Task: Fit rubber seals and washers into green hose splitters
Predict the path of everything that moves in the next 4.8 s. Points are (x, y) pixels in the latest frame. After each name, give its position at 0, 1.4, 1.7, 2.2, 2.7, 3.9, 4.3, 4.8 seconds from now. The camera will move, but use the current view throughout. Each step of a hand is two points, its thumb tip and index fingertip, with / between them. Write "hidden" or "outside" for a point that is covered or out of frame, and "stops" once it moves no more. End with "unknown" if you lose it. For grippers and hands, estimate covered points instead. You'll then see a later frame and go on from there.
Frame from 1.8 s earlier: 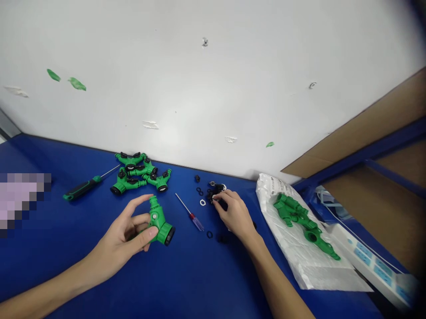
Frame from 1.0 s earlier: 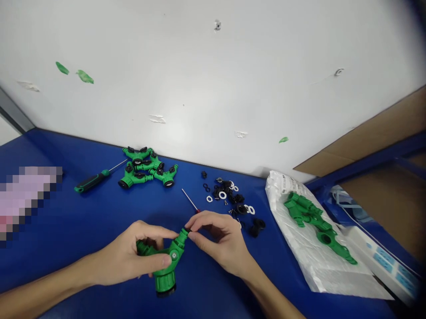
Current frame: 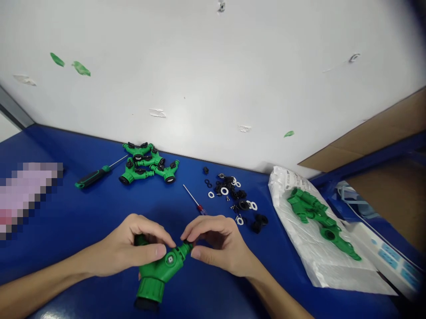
green Y-shaped hose splitter: (158, 269) (169, 237) (169, 224) (171, 230) (170, 245) (167, 263) (166, 256) (166, 274)
small black rubber O-ring: (188, 244) (196, 220) (193, 210) (193, 217) (190, 243) (181, 263) (182, 254) (186, 278)
small black rubber O-ring: (210, 185) (210, 185) (210, 185) (210, 185) (175, 215) (176, 235) (174, 227) (176, 235)
left hand: (169, 248)/(175, 255) (167, 238)/(169, 209) (168, 225)/(169, 207) (171, 230)/(172, 216) (173, 245)/(177, 244) (171, 270)/(174, 244) (173, 259)/(175, 235) (171, 271)/(175, 240)
right hand: (189, 254)/(185, 245) (194, 231)/(195, 217) (212, 203)/(209, 196) (212, 187)/(208, 186) (181, 211)/(177, 213) (177, 243)/(180, 241) (179, 233)/(181, 235) (169, 255)/(185, 243)

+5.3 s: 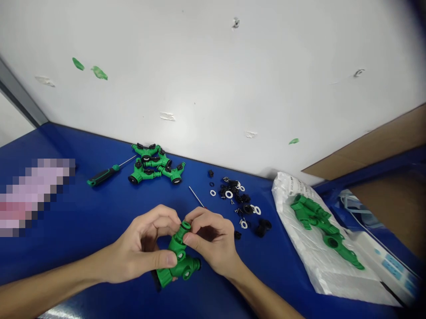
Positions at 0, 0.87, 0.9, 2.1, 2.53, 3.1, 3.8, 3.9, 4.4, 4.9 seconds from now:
green Y-shaped hose splitter: (176, 261) (179, 248) (179, 248) (170, 231) (156, 241) (139, 232) (170, 211) (166, 209) (176, 220) (171, 220)
small black rubber O-ring: (199, 264) (201, 255) (201, 255) (200, 246) (163, 273) (116, 246) (193, 199) (188, 195) (189, 201) (182, 200)
small black rubber O-ring: (186, 226) (185, 215) (185, 215) (177, 198) (173, 201) (167, 203) (155, 190) (149, 191) (160, 203) (160, 207)
black valve knob: (210, 174) (210, 174) (210, 174) (210, 174) (210, 174) (210, 174) (214, 170) (212, 175) (194, 213) (178, 217)
left hand: (178, 259)/(181, 232) (178, 240)/(191, 217) (178, 240)/(190, 217) (171, 213)/(177, 196) (158, 213)/(176, 201) (163, 202)/(173, 205) (171, 209)/(167, 193) (173, 210)/(163, 196) (178, 223)/(177, 211) (179, 225)/(182, 208)
right hand: (182, 240)/(193, 241) (186, 219)/(186, 227) (186, 218)/(186, 223) (242, 195)/(238, 195) (234, 198)/(229, 198) (232, 199)/(227, 199) (209, 173)/(209, 172) (211, 176)/(211, 176) (196, 215)/(195, 211) (180, 219)/(175, 215)

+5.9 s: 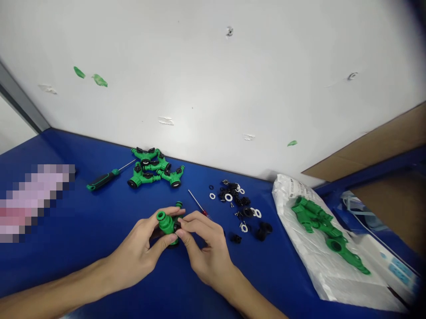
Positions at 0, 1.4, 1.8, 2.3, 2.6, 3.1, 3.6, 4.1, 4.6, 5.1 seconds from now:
green Y-shaped hose splitter: (170, 227) (172, 235) (170, 231) (163, 237) (163, 231) (168, 226) (167, 226) (169, 230) (169, 228) (166, 222)
small black rubber O-ring: (180, 204) hidden hidden (181, 223) (183, 219) (185, 212) (184, 212) (189, 214) (183, 208) (178, 205)
small black rubber O-ring: (161, 217) (165, 217) (162, 215) (154, 215) (153, 207) (155, 202) (154, 203) (155, 205) (158, 209) (154, 204)
black valve knob: (177, 225) (179, 230) (177, 228) (169, 229) (164, 221) (169, 216) (167, 217) (168, 221) (173, 222) (171, 216)
small metal screw: hidden hidden hidden hidden hidden hidden (223, 200) (220, 203) (176, 226) (173, 216)
left hand: (174, 232)/(180, 209) (181, 238)/(187, 219) (178, 235)/(183, 216) (177, 229)/(178, 224) (173, 220)/(176, 218) (170, 212)/(176, 210) (164, 205)/(177, 211) (167, 214)/(177, 216) (168, 218)/(178, 215) (168, 212)/(176, 210)
right hand: (180, 229)/(174, 238) (182, 235)/(173, 232) (177, 233)/(175, 222) (176, 243)/(175, 229) (232, 193)/(228, 191) (225, 200)/(223, 199) (226, 200)/(222, 202) (220, 203)/(219, 205) (180, 226)/(172, 233) (176, 220)/(170, 218)

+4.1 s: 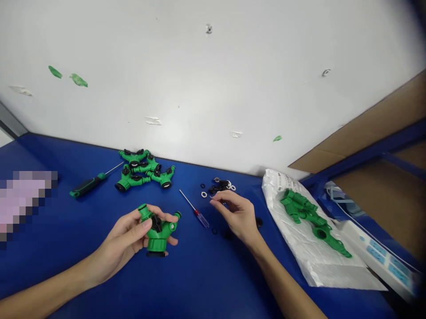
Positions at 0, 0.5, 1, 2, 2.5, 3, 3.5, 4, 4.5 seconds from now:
green Y-shaped hose splitter: (158, 232) (158, 230) (155, 224) (156, 226) (150, 213) (152, 213) (152, 216) stops
small black rubber O-ring: (178, 214) (173, 209) (167, 205) (167, 206) (158, 193) (160, 192) (161, 195) stops
small black rubber O-ring: (142, 207) (146, 212) (142, 206) (144, 209) (136, 199) (138, 199) (140, 202) (142, 205) (145, 211)
black valve knob: (156, 223) (163, 224) (160, 218) (161, 220) (154, 206) (155, 208) (156, 210) (158, 212) (160, 218)
small metal screw: (211, 201) (164, 228) (161, 218) (163, 220) (156, 206) (158, 208) (159, 210) (161, 213) (163, 218)
small screwdriver with red and clear handle: (196, 212) (196, 212) (196, 212) (196, 212) (207, 196) (201, 212) (201, 213) (203, 219) (203, 220)
left hand: (156, 216)/(166, 217) (157, 219)/(168, 216) (156, 213)/(166, 211) (158, 215)/(165, 215) (152, 204)/(156, 203) (154, 208)/(160, 206) (156, 210)/(161, 209) (157, 213)/(163, 213) (159, 217)/(164, 217)
right hand: (211, 201)/(210, 203) (168, 227)/(160, 235) (164, 222)/(158, 220) (176, 209)/(177, 219) (210, 203)/(208, 199) (210, 216)/(205, 208) (211, 218)/(205, 210) (207, 222)/(204, 213) (206, 220)/(210, 230)

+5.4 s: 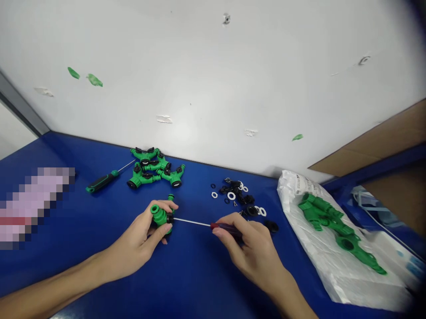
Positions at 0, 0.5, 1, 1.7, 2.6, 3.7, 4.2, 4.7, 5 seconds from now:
green Y-shaped hose splitter: (164, 219) (162, 218) (166, 226) (164, 225) (166, 227) (155, 231) (163, 223) stops
small black rubber O-ring: (170, 196) (169, 197) (175, 205) hidden hidden (175, 217) (175, 201) (171, 196) (171, 198)
small black rubber O-ring: (154, 210) (152, 208) (158, 213) (157, 207) (159, 208) (146, 204) (141, 208) hidden hidden
black valve knob: (170, 218) (168, 216) (172, 224) (171, 220) (173, 223) (155, 220) (161, 216) (159, 220) (159, 223)
small metal screw: (172, 218) (170, 217) hidden hidden hidden hidden (161, 216) (159, 220) (159, 223)
small screwdriver with red and clear handle: (213, 226) (211, 227) (216, 230) (213, 225) (214, 231) (217, 216) (203, 212) stops
left hand: (170, 221)/(172, 217) (169, 220)/(171, 216) (173, 224)/(176, 216) (174, 223)/(176, 216) (175, 229)/(177, 220) (170, 216)/(160, 216) (160, 200)/(166, 218) (160, 207)/(169, 207) (158, 212)/(166, 209)
right hand: (215, 227)/(214, 229) (215, 227)/(213, 232) (217, 225)/(216, 230) (215, 229)/(212, 225) (213, 229)/(210, 238) (215, 216)/(214, 217) (213, 203)/(216, 205) (257, 196)/(252, 190) (255, 197)/(250, 197)

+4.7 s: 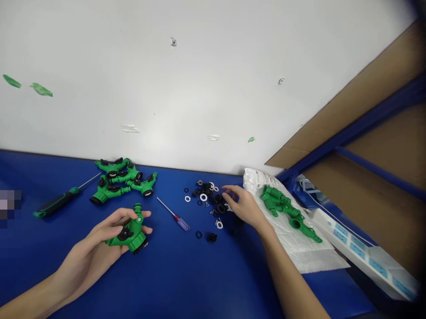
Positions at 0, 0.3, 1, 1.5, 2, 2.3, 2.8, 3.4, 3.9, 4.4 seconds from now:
green Y-shaped hose splitter: (132, 234) (133, 236) (131, 237) (131, 238) (130, 238) (131, 244) (137, 245) (137, 248) (135, 258) (135, 256)
small black rubber O-ring: (138, 206) (139, 208) (139, 209) (141, 209) (139, 209) (142, 212) (140, 215) (139, 216) (138, 220) (140, 220)
black valve knob: (124, 234) (126, 236) (122, 238) (122, 239) (121, 239) (123, 244) hidden hidden (142, 269) hidden
small metal screw: (124, 234) (126, 236) (122, 238) (122, 239) (121, 239) (123, 244) hidden hidden hidden hidden
black valve knob: hidden hidden (222, 199) (222, 199) (216, 198) (164, 227) (147, 232) (148, 234) stops
left hand: (125, 220)/(136, 218) (124, 225)/(134, 220) (125, 223)/(139, 215) (124, 222)/(141, 211) (125, 223)/(141, 211) (127, 230)/(142, 218) (135, 242)/(141, 207) (135, 256)/(139, 209) (142, 276)/(133, 214) (142, 266)/(139, 211)
right hand: (224, 194)/(221, 189) (223, 196)/(220, 195) (222, 192)/(220, 194) (223, 198)/(219, 196) (214, 200)/(211, 196) (165, 233)/(164, 225) (150, 241)/(152, 240) (150, 240)/(153, 244) (146, 243)/(149, 233) (146, 244)/(145, 249)

